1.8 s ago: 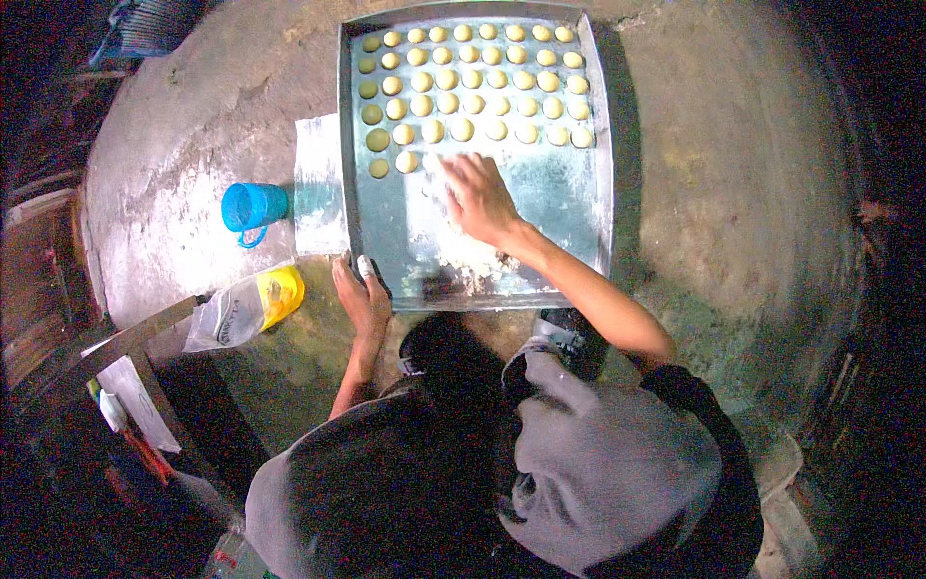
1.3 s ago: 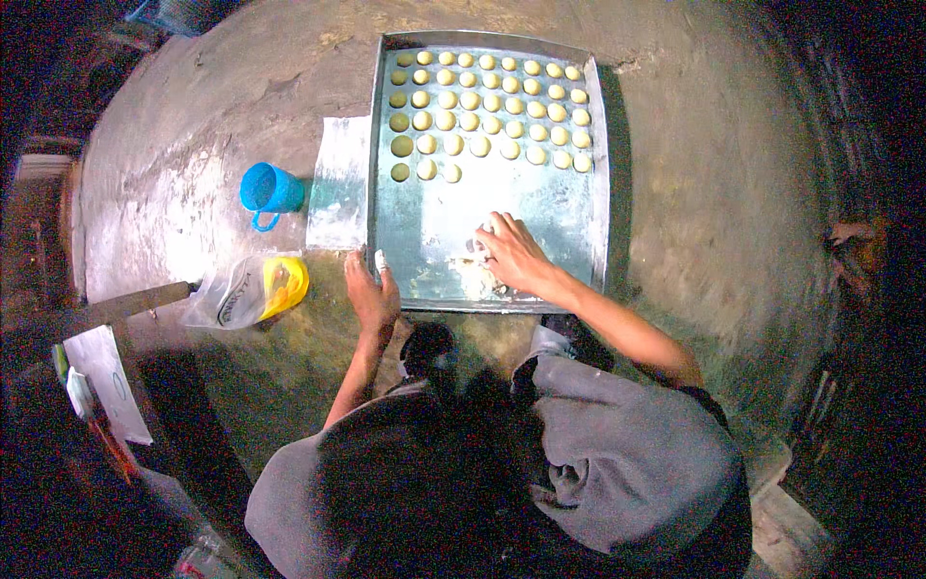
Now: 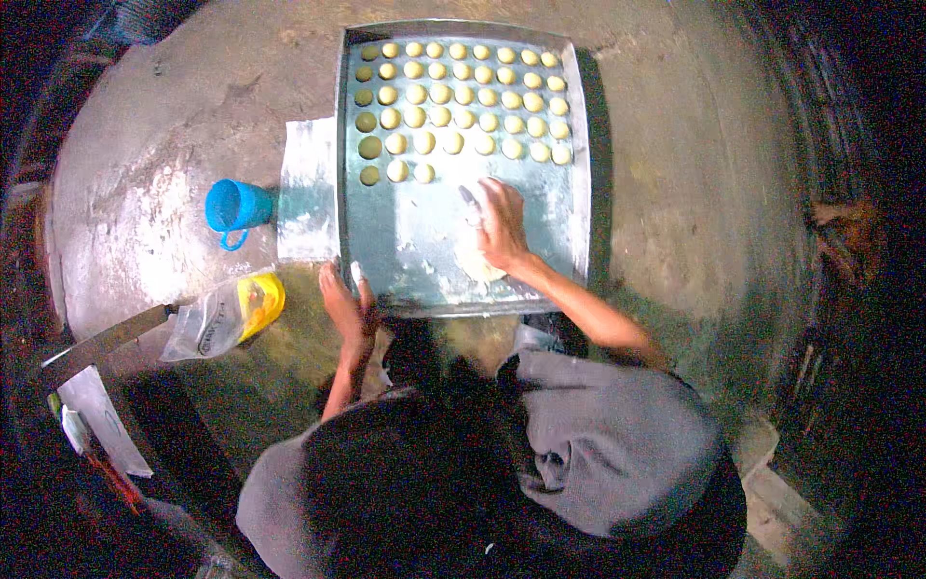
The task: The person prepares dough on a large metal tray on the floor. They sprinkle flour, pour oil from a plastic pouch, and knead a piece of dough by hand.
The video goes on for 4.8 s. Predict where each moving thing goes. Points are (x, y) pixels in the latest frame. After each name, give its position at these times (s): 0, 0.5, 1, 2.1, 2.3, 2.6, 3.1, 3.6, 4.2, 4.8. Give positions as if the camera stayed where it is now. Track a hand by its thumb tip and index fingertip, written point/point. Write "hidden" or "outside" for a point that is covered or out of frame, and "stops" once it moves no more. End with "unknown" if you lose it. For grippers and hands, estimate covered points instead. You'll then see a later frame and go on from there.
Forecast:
clear plastic pouch of yellow oil: (227, 316) (227, 316) (227, 316) (322, 305) (370, 296) (412, 287) (425, 289) stops
left hand: (357, 276)/(329, 257) (360, 277)/(331, 257) (374, 267)/(351, 249) (277, 324)/(277, 312) (317, 307)/(315, 298) (350, 296)/(363, 279) (362, 296)/(373, 282) (362, 294)/(372, 272) (365, 291)/(376, 269) (365, 291)/(380, 268)
right hand: (477, 217)/(479, 180) (444, 219)/(426, 205) (478, 213)/(466, 188) (507, 243)/(505, 218) (511, 241)/(508, 217) (511, 238)/(507, 216) (513, 238)/(511, 218) stops

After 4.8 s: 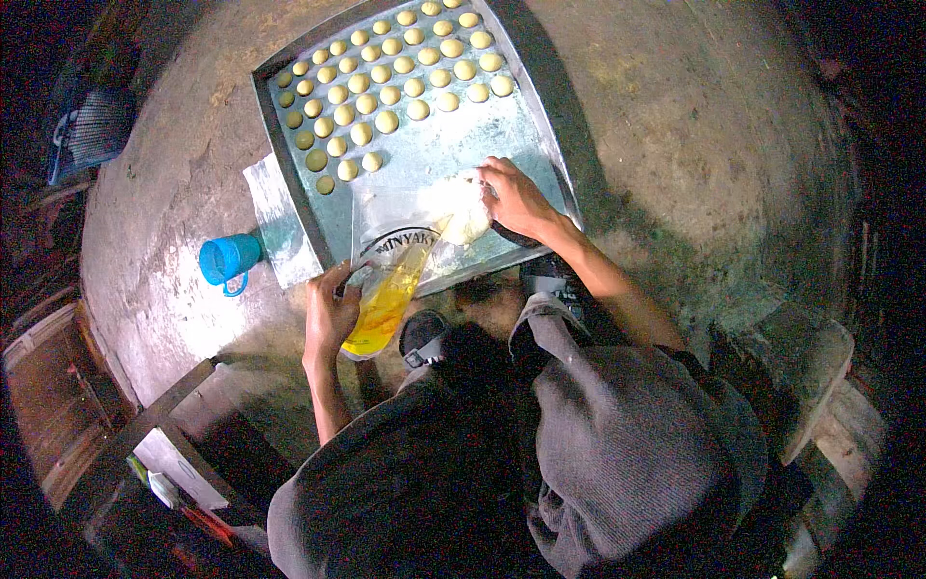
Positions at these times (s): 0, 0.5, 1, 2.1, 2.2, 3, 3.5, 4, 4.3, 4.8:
clear plastic pouch of yellow oil: (395, 263) (397, 262) (397, 261) (396, 259) (395, 258) (336, 326) (380, 280) (392, 262) stops
left hand: (351, 289)/(359, 264) (353, 288)/(359, 266) (354, 287)/(363, 261) (354, 286)/(362, 260) (354, 285)/(360, 259) (315, 363)/(307, 346) (333, 316)/(335, 289) (350, 291)/(353, 262) (349, 287)/(353, 259) (353, 281)/(357, 252)
right hand: (485, 191)/(476, 178) (485, 191)/(476, 178) (483, 189)/(479, 175) (483, 192)/(473, 175) (482, 191)/(473, 175) (478, 211)/(460, 179) (478, 205)/(465, 178) stops

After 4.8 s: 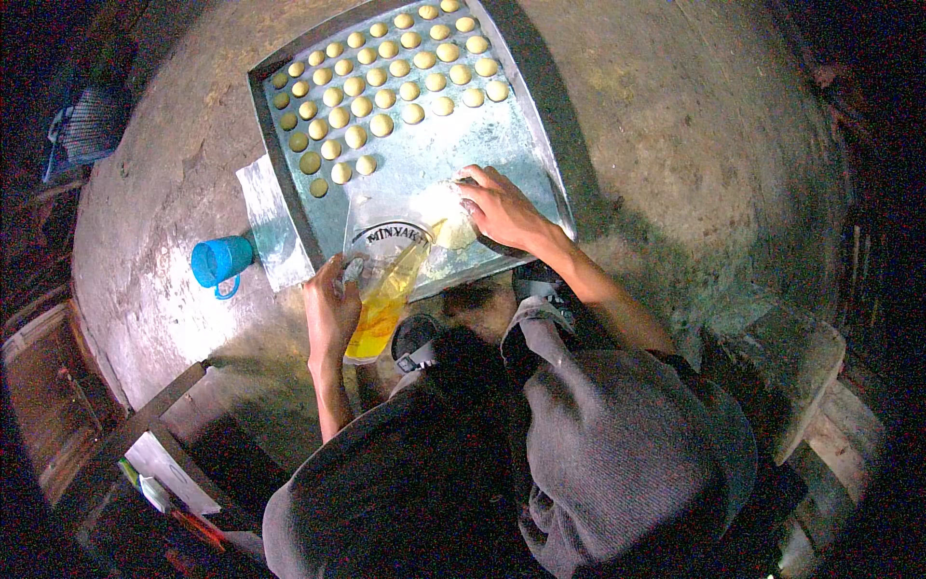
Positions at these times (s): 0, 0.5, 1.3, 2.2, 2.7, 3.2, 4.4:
clear plastic pouch of yellow oil: (386, 261) (388, 259) (388, 259) (388, 258) (388, 260) (386, 261) (366, 279)
left hand: (346, 285)/(351, 256) (352, 273)/(358, 258) (347, 285)/(354, 256) (352, 285)/(359, 259) (352, 285)/(358, 260) (348, 292)/(356, 264) (324, 313)/(324, 281)
right hand: (473, 205)/(457, 188) (469, 206)/(456, 188) (449, 226)/(451, 210) (456, 228)/(451, 206) (470, 213)/(464, 198) (470, 213)/(464, 201) (467, 209)/(456, 187)

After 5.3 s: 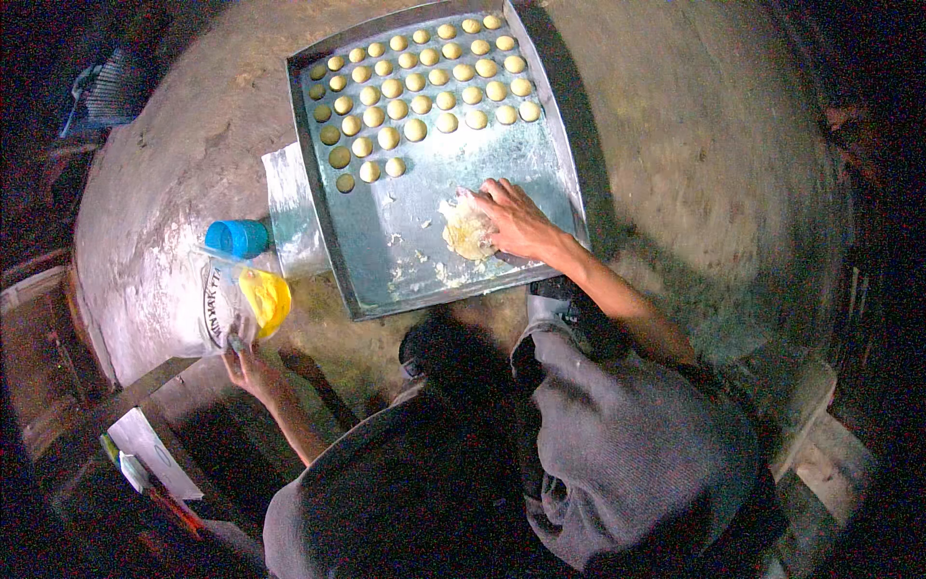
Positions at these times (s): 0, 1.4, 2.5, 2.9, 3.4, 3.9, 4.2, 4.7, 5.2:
clear plastic pouch of yellow oil: (234, 304) (230, 327) stops
large lump of pale dough: (470, 227) (468, 245) (459, 235) (505, 228) (489, 235) (460, 223) (452, 231) (447, 236) (465, 206)
left hand: (231, 345)/(230, 332) (351, 322)/(340, 310) (348, 270)/(338, 248) stops
right hand: (483, 236)/(465, 201) (481, 260)/(462, 239) (466, 239)/(452, 227) (526, 219)/(510, 199) (498, 255)/(487, 224) (463, 248)/(439, 222) (466, 256)/(434, 230) (442, 244)/(441, 213) (467, 222)/(460, 194)

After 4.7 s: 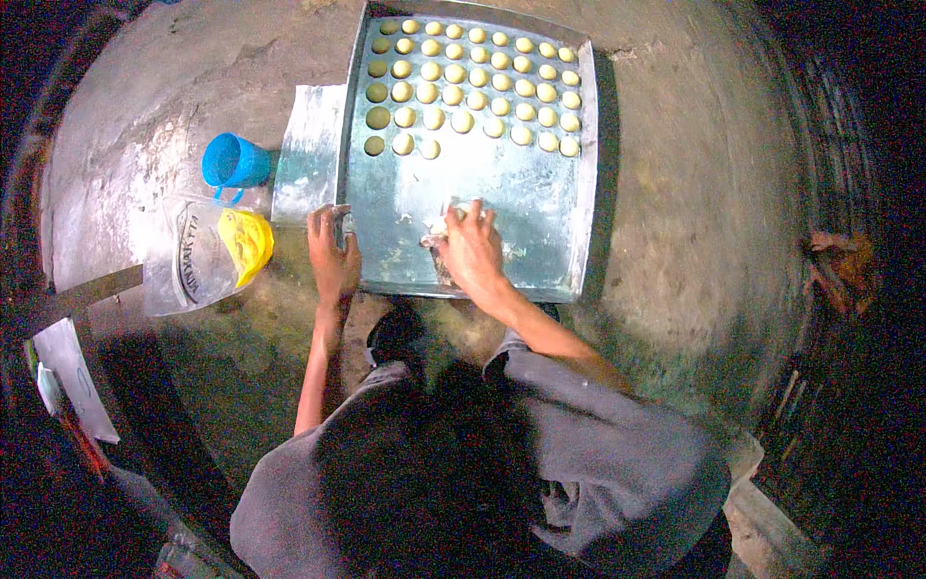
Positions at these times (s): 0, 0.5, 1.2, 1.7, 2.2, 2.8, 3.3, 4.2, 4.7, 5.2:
large lump of pale dough: (454, 232) (487, 210) (471, 241) (479, 239) (492, 235) (483, 227) (522, 198) (509, 202) (490, 217) (502, 205)
right hand: (447, 238)/(456, 207) (482, 226)/(486, 197) (479, 251)/(469, 235) (481, 255)/(474, 220) (496, 245)/(491, 226) (472, 233)/(481, 201) (509, 211)/(510, 192) (470, 218)/(503, 175) (484, 233)/(491, 196) (496, 215)/(503, 192)

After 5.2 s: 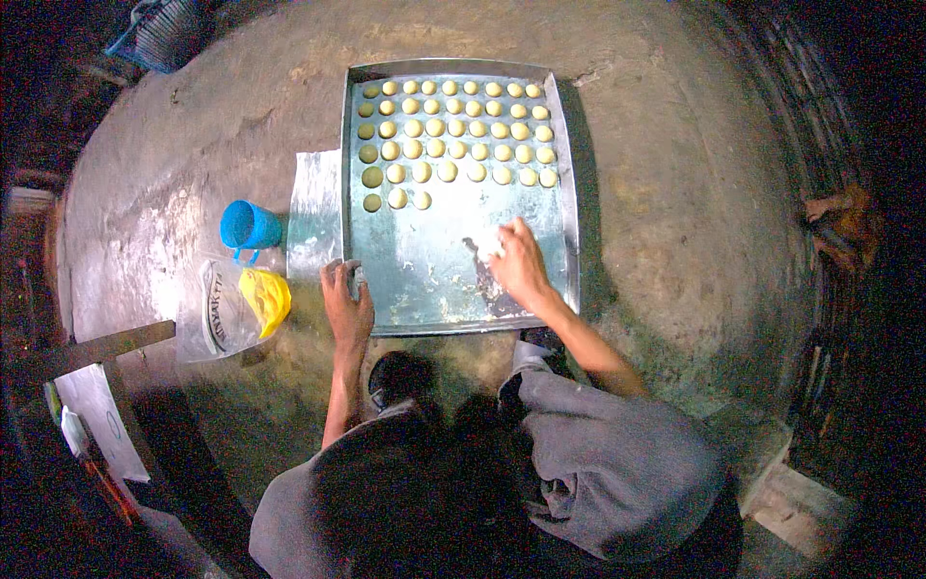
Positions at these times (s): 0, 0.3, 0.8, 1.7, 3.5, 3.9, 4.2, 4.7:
large lump of pale dough: (496, 243) (515, 208) (480, 262) (410, 228) (529, 295) (523, 298) (544, 280) (542, 274)
right hand: (492, 254)/(496, 231) (504, 211)/(509, 194) (487, 274)/(480, 257) (412, 251)/(407, 239) (524, 316)/(525, 294) (526, 315)/(530, 291) (552, 287)/(547, 272) (545, 292)/(540, 267)

